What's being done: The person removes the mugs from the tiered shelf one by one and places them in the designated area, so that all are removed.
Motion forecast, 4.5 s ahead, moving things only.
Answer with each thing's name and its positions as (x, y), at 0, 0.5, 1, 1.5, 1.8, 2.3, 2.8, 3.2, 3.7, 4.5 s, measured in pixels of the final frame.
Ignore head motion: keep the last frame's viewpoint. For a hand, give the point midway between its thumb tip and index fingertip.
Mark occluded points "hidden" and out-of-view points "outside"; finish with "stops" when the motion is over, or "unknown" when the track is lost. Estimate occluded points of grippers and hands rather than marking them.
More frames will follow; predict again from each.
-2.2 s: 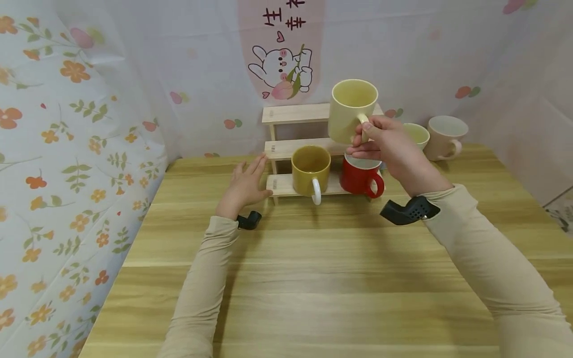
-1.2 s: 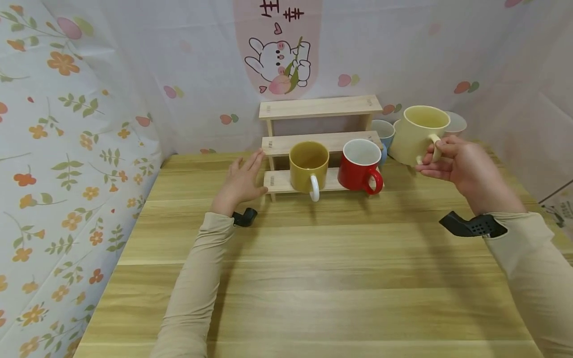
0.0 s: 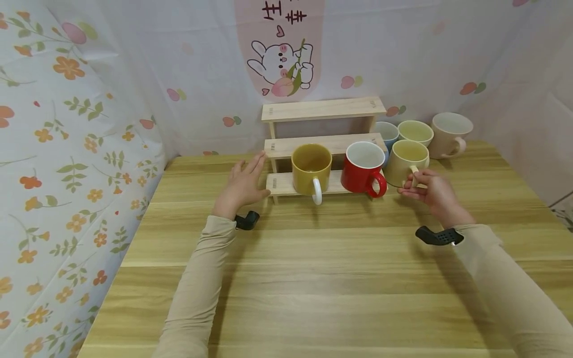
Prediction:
red mug with white interior: (363, 167) (363, 167) (363, 167) (363, 167) (363, 167) (363, 167) (363, 166) (367, 170) (386, 175) (439, 180)
right hand: (416, 175) (411, 173) (415, 169) (405, 174) (396, 175) (383, 177) (379, 182) (384, 185) (406, 191) (464, 194)

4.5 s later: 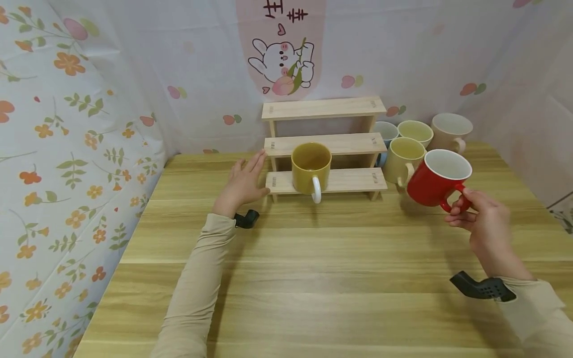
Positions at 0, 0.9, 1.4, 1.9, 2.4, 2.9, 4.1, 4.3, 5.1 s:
red mug with white interior: (439, 179) (447, 171) (443, 164) (442, 160) stops
right hand: (464, 193) (465, 182) (458, 173) (455, 170) (463, 166) (452, 171) (339, 195) (328, 195) (312, 191)

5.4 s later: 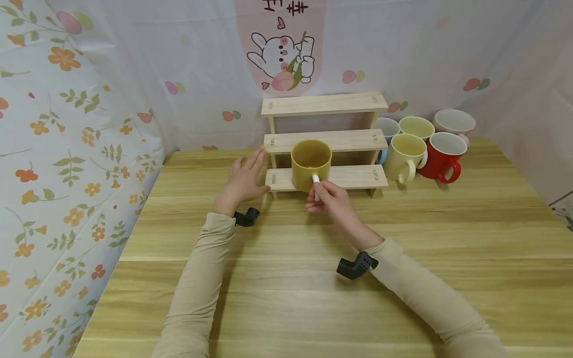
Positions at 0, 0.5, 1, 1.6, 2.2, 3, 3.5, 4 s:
mustard mug with white handle: (311, 164) (317, 169) (339, 171) (388, 173) (434, 183) (436, 187) (435, 181) (434, 178)
right hand: (316, 190) (326, 192) (346, 196) (397, 200) (443, 208) (446, 210) (442, 202) (439, 200)

